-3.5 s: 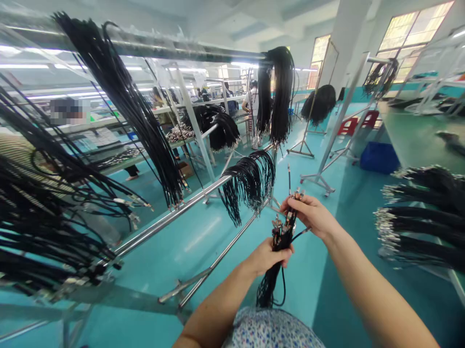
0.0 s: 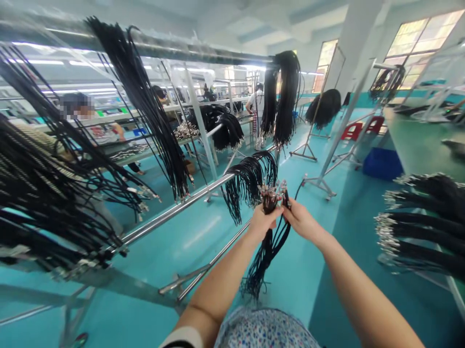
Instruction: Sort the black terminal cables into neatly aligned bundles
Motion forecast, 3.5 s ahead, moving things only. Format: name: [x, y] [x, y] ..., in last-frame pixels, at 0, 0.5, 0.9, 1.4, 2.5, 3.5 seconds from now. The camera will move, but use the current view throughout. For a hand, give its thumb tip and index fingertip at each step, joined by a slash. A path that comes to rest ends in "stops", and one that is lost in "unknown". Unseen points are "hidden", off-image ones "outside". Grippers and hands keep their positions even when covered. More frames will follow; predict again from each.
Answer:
black terminal cable bundle: [266, 246] [269, 243] [273, 243] [273, 243] [284, 233] [277, 190]
left hand: [286, 206]/[282, 205] [278, 208]/[276, 213] [282, 208]/[283, 211] [287, 212]/[288, 211] [294, 206]/[296, 201] [273, 117]/[272, 140]
right hand: [279, 207]/[280, 209] [276, 217]/[279, 225] [283, 218]/[288, 228] [291, 201]/[294, 210] [309, 227]/[306, 227] [308, 237]/[304, 231]

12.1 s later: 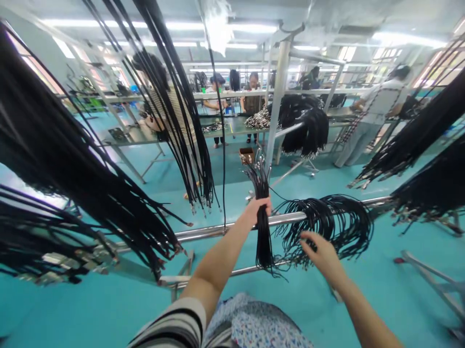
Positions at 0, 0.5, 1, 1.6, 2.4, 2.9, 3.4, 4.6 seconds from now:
black terminal cable bundle: [262, 215] [237, 228] [257, 260] outside hidden hidden hidden hidden
left hand: [271, 199]/[270, 197] [251, 228]/[251, 220] [278, 266]/[272, 260] outside unknown
right hand: [301, 242]/[298, 236] [282, 184]/[281, 192] [285, 265]/[259, 236] outside unknown

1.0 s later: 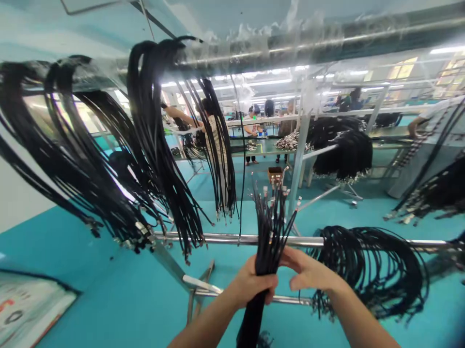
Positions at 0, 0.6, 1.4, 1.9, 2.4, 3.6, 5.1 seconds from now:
black terminal cable bundle: [263, 271] outside hidden hidden hidden hidden hidden
left hand: [281, 280]/[277, 275] outside unknown
right hand: [288, 280]/[268, 249] outside unknown

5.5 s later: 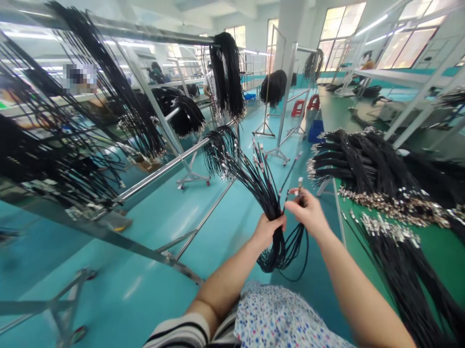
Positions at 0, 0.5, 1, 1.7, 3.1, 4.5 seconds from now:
black terminal cable bundle: [276, 222] [279, 230] [274, 235] [279, 243] [278, 246] [276, 245]
left hand: [289, 216]/[285, 220] [284, 212]/[279, 215] [286, 231]/[281, 232] [293, 246]/[287, 250] [290, 253]/[284, 253] [290, 240]/[287, 251]
right hand: [288, 200]/[295, 196] [307, 197]/[309, 206] [322, 195]/[324, 203] [298, 193]/[300, 196] [322, 184]/[311, 185] [292, 201]/[283, 199]

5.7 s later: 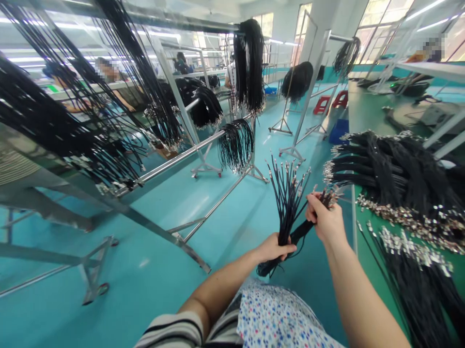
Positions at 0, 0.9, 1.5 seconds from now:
left hand: [298, 248]/[289, 248] [291, 231]/[293, 242] [300, 278]/[291, 283]
right hand: [306, 195]/[309, 199] [316, 201]/[313, 196] [279, 241]/[279, 238]

